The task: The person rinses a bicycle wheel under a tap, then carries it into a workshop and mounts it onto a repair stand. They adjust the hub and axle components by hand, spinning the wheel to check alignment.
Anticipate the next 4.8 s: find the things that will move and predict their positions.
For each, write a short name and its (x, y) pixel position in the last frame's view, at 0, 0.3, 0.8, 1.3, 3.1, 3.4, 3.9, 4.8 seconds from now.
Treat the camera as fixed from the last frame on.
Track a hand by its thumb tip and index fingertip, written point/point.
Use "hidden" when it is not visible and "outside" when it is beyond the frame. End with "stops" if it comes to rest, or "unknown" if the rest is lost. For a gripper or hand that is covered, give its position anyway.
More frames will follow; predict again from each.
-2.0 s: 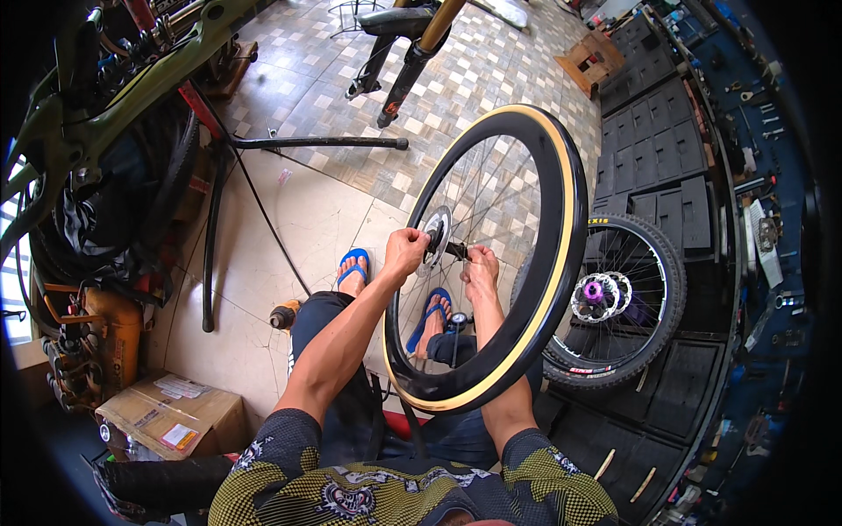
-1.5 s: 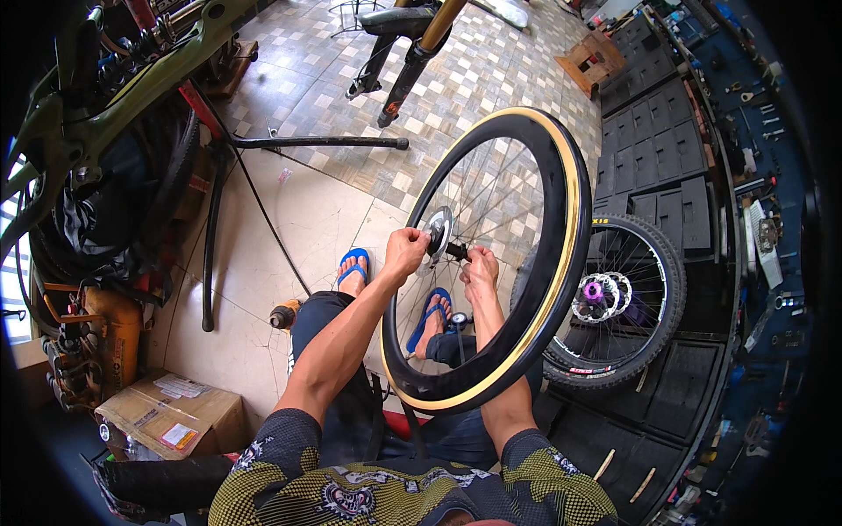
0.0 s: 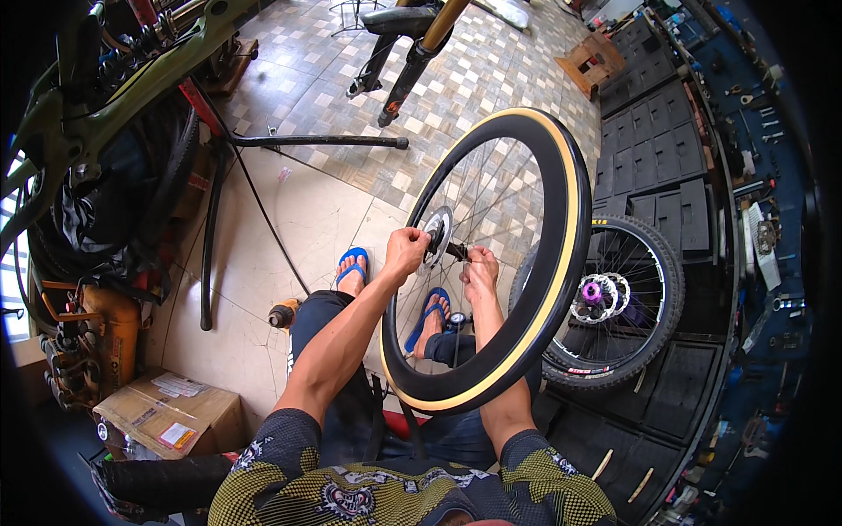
black road wheel with tan-wall tire: (471, 254) (471, 253) (472, 252) (473, 253) (473, 263) (474, 254) (481, 239) (478, 231)
right hand: (470, 248)/(475, 247) (471, 248)/(476, 246) (471, 246)/(475, 245) (472, 247)/(477, 246) (482, 252)/(474, 266) (470, 253)/(468, 257) (463, 259)/(469, 247) (462, 255)/(467, 243)

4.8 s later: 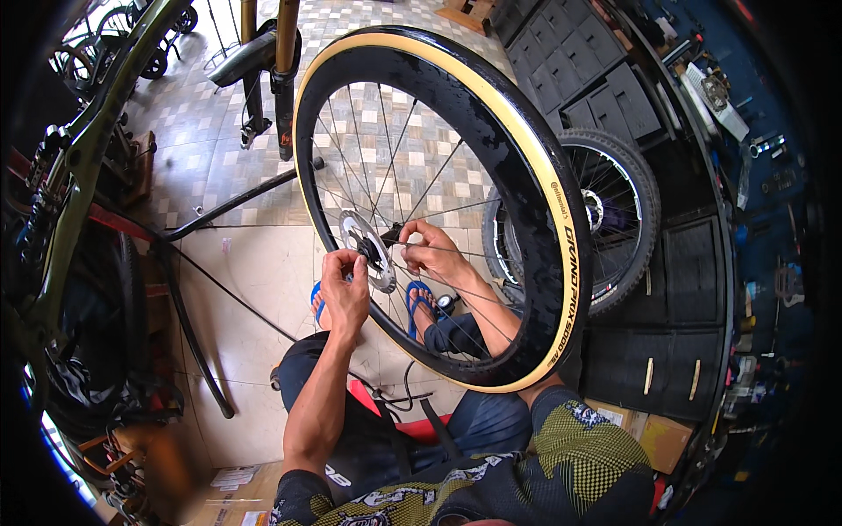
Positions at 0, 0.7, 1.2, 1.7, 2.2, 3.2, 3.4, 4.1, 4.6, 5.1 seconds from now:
black road wheel with tan-wall tire: (408, 224) (412, 226) (415, 224) (425, 224) (425, 228) (375, 252) (364, 248) (413, 269) (445, 322) (467, 325)
left hand: (360, 258)/(355, 259) (365, 261)/(359, 260) (364, 260)/(359, 259) (362, 261)/(357, 261) (364, 261)/(359, 262) (397, 304)/(358, 252) (353, 272)/(327, 249) (208, 387)/(239, 345) (249, 392)/(292, 372) (272, 402)/(302, 376)
right hand: (402, 254)/(402, 240) (405, 258)/(406, 244) (404, 258)/(407, 244) (404, 259)/(406, 241) (403, 261)/(406, 243) (384, 266)/(383, 261) (380, 258)/(382, 251) (527, 236)/(526, 239) (562, 260)/(557, 267) (577, 274)/(566, 284)

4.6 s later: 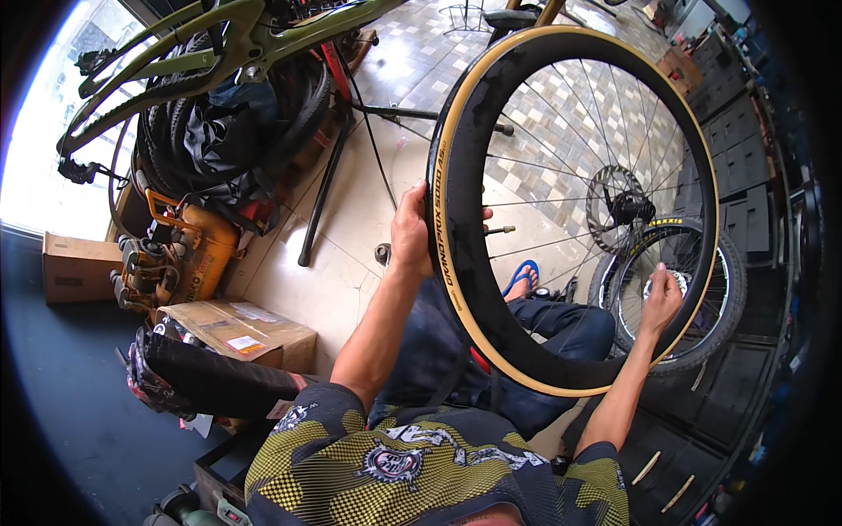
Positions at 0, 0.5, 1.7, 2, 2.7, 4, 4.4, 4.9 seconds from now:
black road wheel with tan-wall tire: (592, 208) (604, 215) (605, 208) (597, 177) (517, 193) (518, 200) (515, 198) (523, 194)
left hand: (425, 183)/(472, 186) (438, 197)/(473, 197) (483, 239)/(493, 176) (449, 52)/(525, 56) (518, 180)/(537, 187) (520, 195)/(522, 191) (524, 200)/(528, 193) (542, 197)/(548, 200)
right hand: (661, 266)/(654, 276) (666, 283)/(653, 295) (672, 278)/(652, 295) (606, 252)/(590, 266) (549, 287)/(531, 296) (580, 246)/(589, 237) (576, 248)/(594, 233) (538, 274)/(571, 237)

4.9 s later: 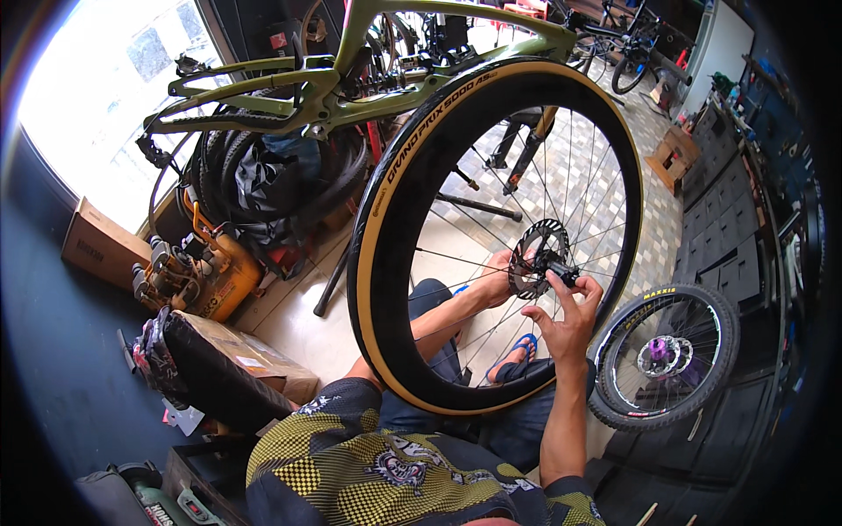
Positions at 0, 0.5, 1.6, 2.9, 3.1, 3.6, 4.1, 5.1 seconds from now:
black road wheel with tan-wall tire: (518, 247) (540, 233) (535, 234) (528, 236) stops
left hand: (534, 253)/(540, 257) (561, 241)/(563, 249) (540, 232)/(541, 237) stops
right hand: (527, 306)/(554, 276) (580, 282)/(616, 259) (587, 252)/(600, 254) stops

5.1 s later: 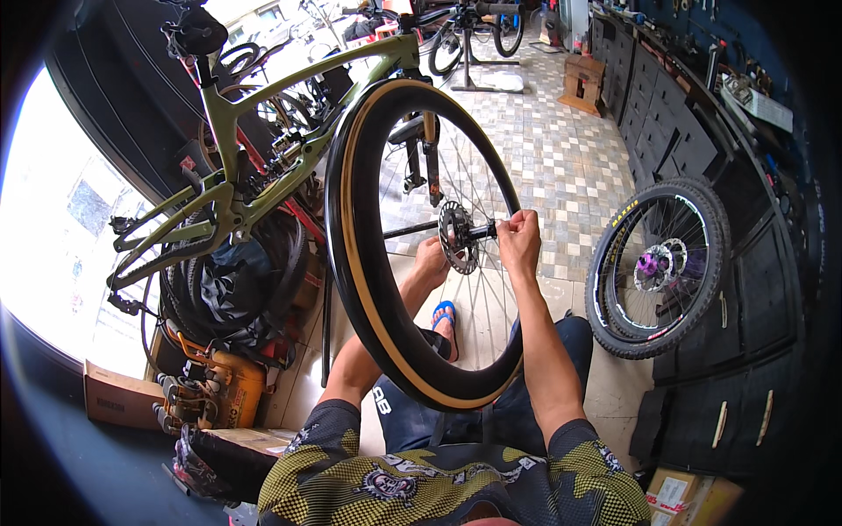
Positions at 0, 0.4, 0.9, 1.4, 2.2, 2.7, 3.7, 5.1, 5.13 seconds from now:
right hand: (499, 220)/(512, 220) (500, 221)/(513, 221) (500, 222)/(512, 222) (499, 222)/(511, 222) (502, 223)/(515, 224) (502, 225)/(515, 227) (501, 229)/(513, 232) (501, 242)/(513, 244) (501, 242)/(513, 244)

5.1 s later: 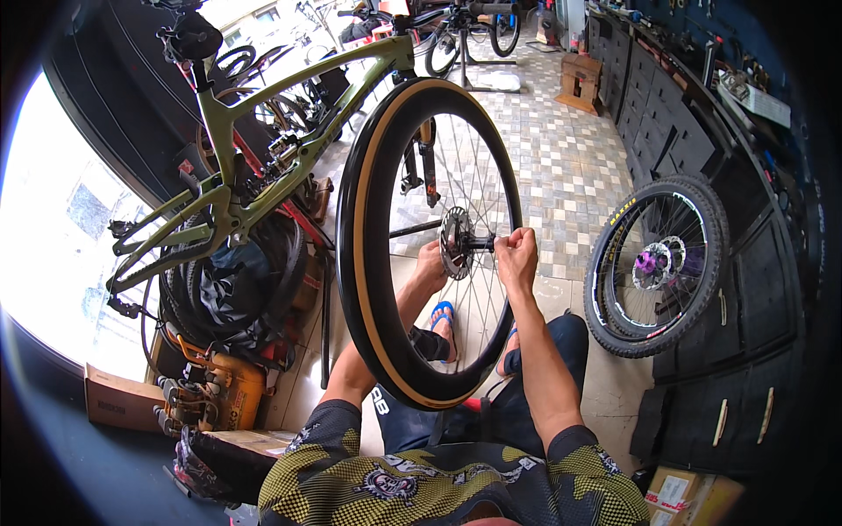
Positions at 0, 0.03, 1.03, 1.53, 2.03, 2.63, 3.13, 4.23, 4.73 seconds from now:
black road wheel with tan-wall tire: (443, 243) (445, 243) (439, 240) (446, 242) (442, 241) (436, 239) (436, 239) (487, 245) (489, 266)
left hand: (450, 237)/(454, 240) (450, 236)/(454, 239) (449, 234)/(452, 237) (455, 234)/(459, 239) (452, 231)/(456, 235) (449, 232)/(452, 235) (450, 232)/(453, 234) (460, 240)/(463, 248) (458, 257)/(463, 264)
right hand: (498, 237)/(510, 239) (498, 237)/(510, 239) (497, 228)/(509, 231) (500, 229)/(512, 232) (498, 229)/(511, 232) (497, 228)/(508, 231) (499, 227)/(511, 230) (509, 235)/(519, 239) (504, 261)/(512, 264)

